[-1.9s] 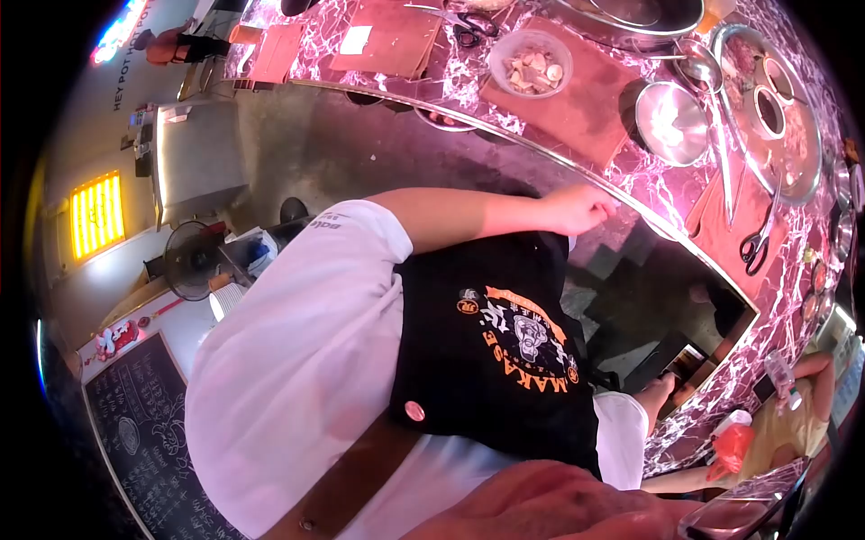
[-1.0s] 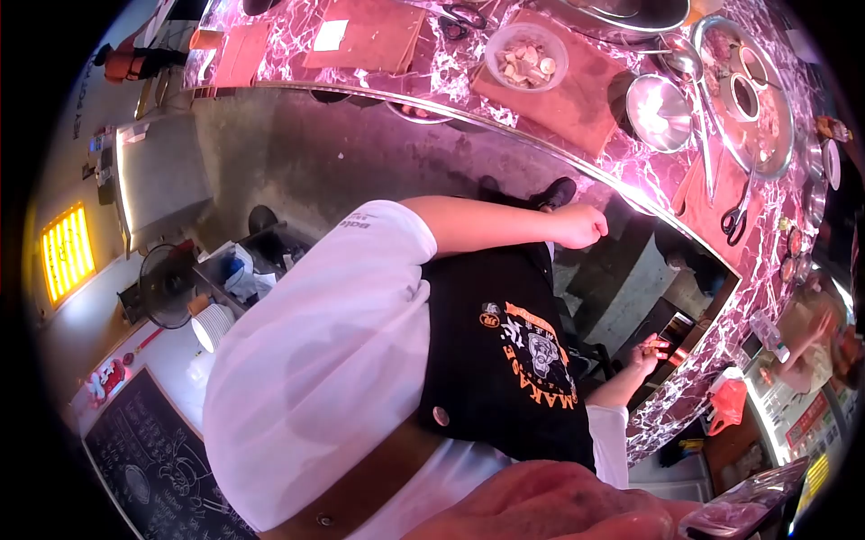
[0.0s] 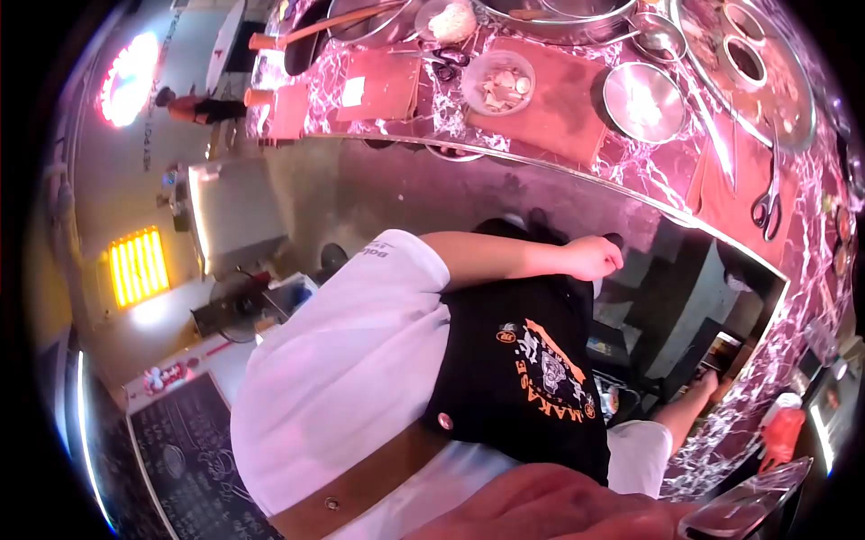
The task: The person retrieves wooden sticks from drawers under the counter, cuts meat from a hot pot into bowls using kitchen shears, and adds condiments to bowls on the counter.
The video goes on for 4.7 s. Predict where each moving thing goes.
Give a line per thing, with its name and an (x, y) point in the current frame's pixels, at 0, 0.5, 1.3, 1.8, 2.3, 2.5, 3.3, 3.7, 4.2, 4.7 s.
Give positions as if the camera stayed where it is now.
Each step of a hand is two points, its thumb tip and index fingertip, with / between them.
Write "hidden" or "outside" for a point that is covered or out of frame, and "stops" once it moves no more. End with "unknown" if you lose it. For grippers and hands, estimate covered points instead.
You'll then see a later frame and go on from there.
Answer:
bunch of labelled wooden sticks: (701, 376) (687, 366) (661, 275) (671, 296) (652, 275) (637, 258) (643, 258) (638, 289) (624, 255) (309, 221)
left hand: (612, 265)/(617, 264) (637, 301)/(634, 295) (661, 290)/(653, 293) (668, 314)/(667, 317) (646, 286)/(635, 285) (636, 267)/(623, 266) (633, 271)/(626, 272) (634, 296)/(634, 297) (615, 265)/(619, 264) (314, 224)/(316, 217)
right hand: (708, 356)/(702, 354) (672, 359)/(667, 346) (685, 378)/(683, 376) (674, 376)/(671, 374) (694, 390)/(692, 384) (690, 391)/(687, 385) (692, 398)/(694, 389) (664, 418)/(663, 409) (670, 362)/(674, 363) (418, 220)/(424, 212)

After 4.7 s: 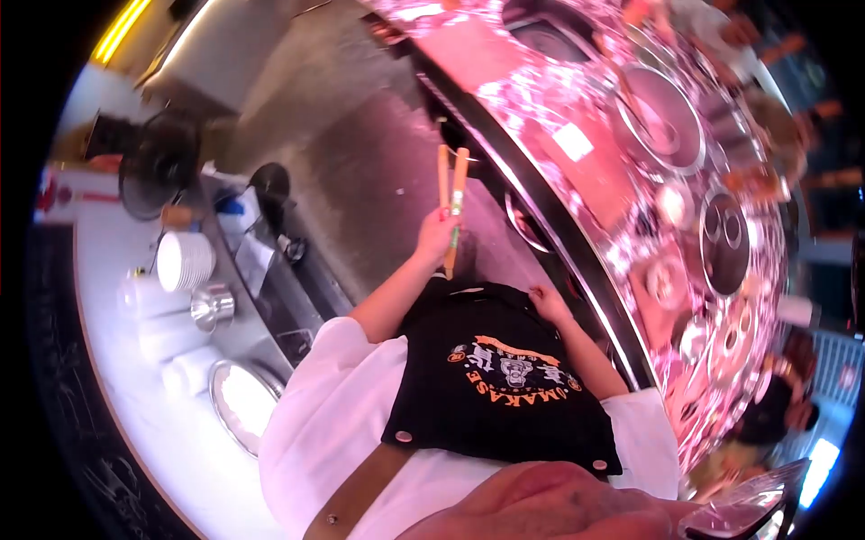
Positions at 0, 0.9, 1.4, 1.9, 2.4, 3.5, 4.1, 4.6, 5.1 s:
bunch of labelled wooden sticks: (451, 205) (276, 74) (289, 34) (303, 32) (340, 30) (327, 23) (323, 26) (351, 36) (344, 22)
left hand: (462, 219)/(466, 211) (279, 72)/(284, 73) (289, 34)/(294, 36) (302, 32)/(308, 35) (342, 28)/(349, 30) (328, 21)/(333, 25) (324, 25)/(330, 27) (350, 36)/(356, 38) (343, 21)/(350, 25)
right hand: (529, 293)/(531, 288) (370, 45)/(373, 48) (390, 52)/(392, 57) (386, 42)/(384, 46) (369, 44)/(370, 48) (380, 45)/(387, 49) (388, 52)/(391, 58) (363, 44)/(362, 48) (345, 42)/(344, 47)

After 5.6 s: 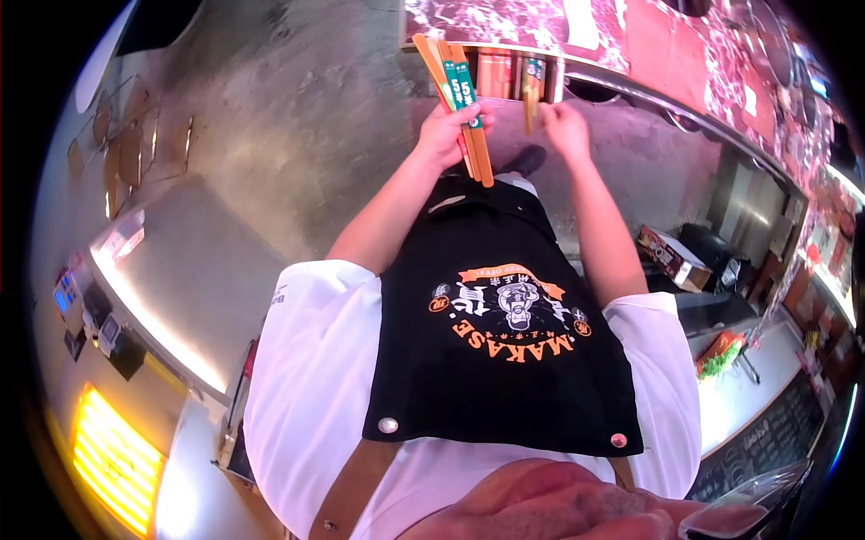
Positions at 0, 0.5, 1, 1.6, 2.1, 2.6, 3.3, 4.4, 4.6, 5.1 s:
bunch of labelled wooden sticks: (459, 108) (470, 96) (637, 116) (770, 197) (784, 199) (793, 185) (791, 146) stops
left hand: (478, 106)/(478, 98) (490, 101)/(491, 88) (670, 142)/(668, 127) (777, 207)/(777, 205) (793, 207)/(793, 205) (800, 197)/(801, 192) (798, 160)/(798, 153) (795, 184)/(792, 180) (808, 190)/(806, 187) (812, 164)/(808, 161)
right hand: (536, 107)/(542, 117) (531, 87)/(541, 94) (673, 193)/(669, 190) (767, 212)/(766, 213) (784, 211)/(782, 211) (796, 205)/(795, 204) (799, 169)/(796, 167) (803, 179)/(800, 179) (809, 180)/(810, 180) (811, 182)/(811, 178)

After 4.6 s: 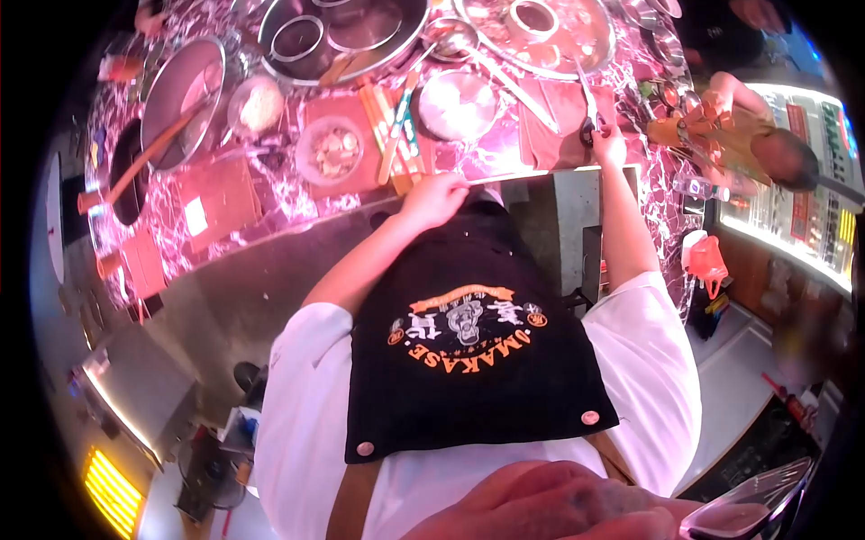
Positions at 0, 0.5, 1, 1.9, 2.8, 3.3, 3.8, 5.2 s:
black-handled kitchen shears: (592, 115) (603, 113) (603, 101) (630, 75) (616, 51) (584, 35) (599, 36) (622, 54)
clear plastic bowl of food: (330, 150) (330, 150) (330, 150) (578, 106) stops
thin metal meat hook: hidden hidden hidden (551, 43) (551, 43) (551, 43) (551, 43) (570, 46)
left hand: (464, 188)/(464, 183) (558, 93)/(545, 97) (347, 172)/(350, 177) (553, 100)/(544, 101) (505, 60)/(509, 54) (494, 62)/(496, 60) (499, 50)/(500, 47) (558, 48)/(558, 48)
right hand: (586, 130)/(597, 128) (605, 131)/(607, 122) (608, 114)/(606, 101) (633, 93)/(641, 84) (619, 63)/(624, 60) (589, 43)/(586, 43) (604, 40)/(596, 40) (627, 73)/(634, 62)

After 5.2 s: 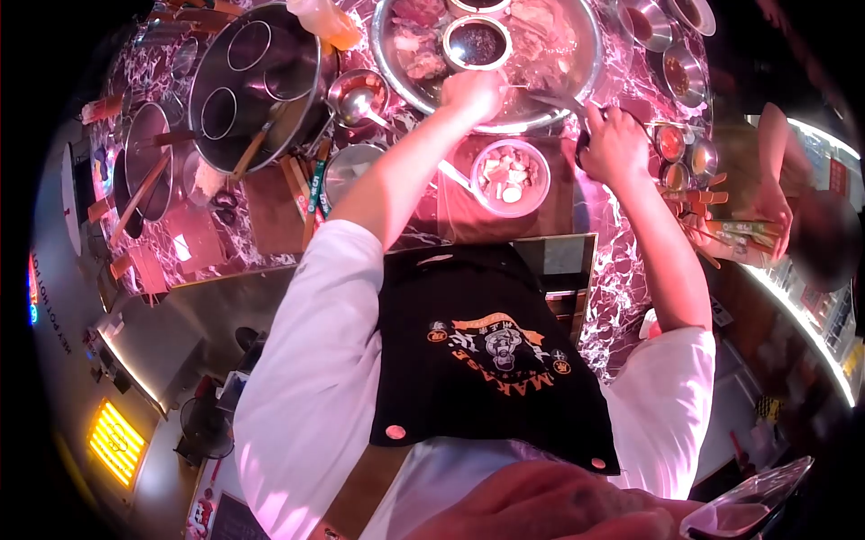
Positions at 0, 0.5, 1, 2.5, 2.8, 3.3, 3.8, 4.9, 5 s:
black-handled kitchen shears: (574, 111) (574, 88) (573, 97) (570, 107) (559, 98) (552, 192) (544, 263) (542, 251) (535, 241)
thin metal meat hook: (514, 89) (491, 94) (511, 77) (514, 69) (521, 74) (486, 176) (478, 200) (476, 214) (477, 213)
left hand: (493, 94)/(498, 90) (470, 110)/(474, 100) (490, 89)/(494, 85) (498, 81)/(503, 74) (502, 86)/(505, 81) (468, 180)/(482, 177) (458, 216)/(468, 211) (457, 224)/(463, 216) (460, 225)/(466, 217)
right hand: (583, 136)/(599, 118) (581, 109)/(590, 105) (586, 126)/(594, 95) (581, 136)/(583, 113) (566, 129)/(575, 101) (553, 239)/(575, 197) (540, 307)/(560, 272) (546, 291)/(563, 255) (544, 277)/(556, 243)

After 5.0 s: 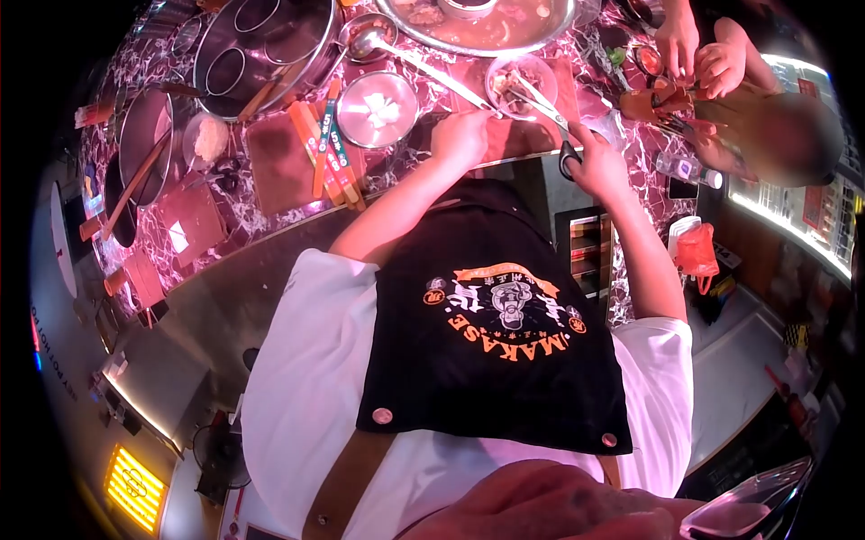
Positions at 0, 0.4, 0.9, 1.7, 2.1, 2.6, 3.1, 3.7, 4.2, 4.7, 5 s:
black-handled kitchen shears: (560, 127) (583, 142) (576, 132) (545, 127) (541, 123) (551, 128) (581, 100) (528, 32) (499, 26) (573, 34) (565, 34)
thin metal meat hook: (500, 107) (495, 104) (494, 111) (503, 113) (507, 111) (500, 109) (430, 59) (447, 31) (438, 20) (459, 30) (487, 26)
left hand: (485, 120)/(489, 116) (474, 121)/(482, 114) (475, 123)/(489, 118) (489, 130)/(495, 129) (494, 132)/(503, 130) (489, 127)/(494, 125) (422, 77)/(427, 71) (426, 39)/(430, 37) (414, 28)/(411, 30) (443, 36)/(448, 34) (475, 33)/(478, 30)
right hand: (576, 159)/(579, 126) (590, 178)/(598, 142) (576, 170)/(589, 133) (551, 162)/(561, 126) (543, 157)/(557, 126) (560, 163)/(563, 132) (597, 122)/(590, 90) (552, 45)/(530, 23) (518, 32)/(504, 21) (592, 59)/(585, 35) (576, 52)/(577, 35)

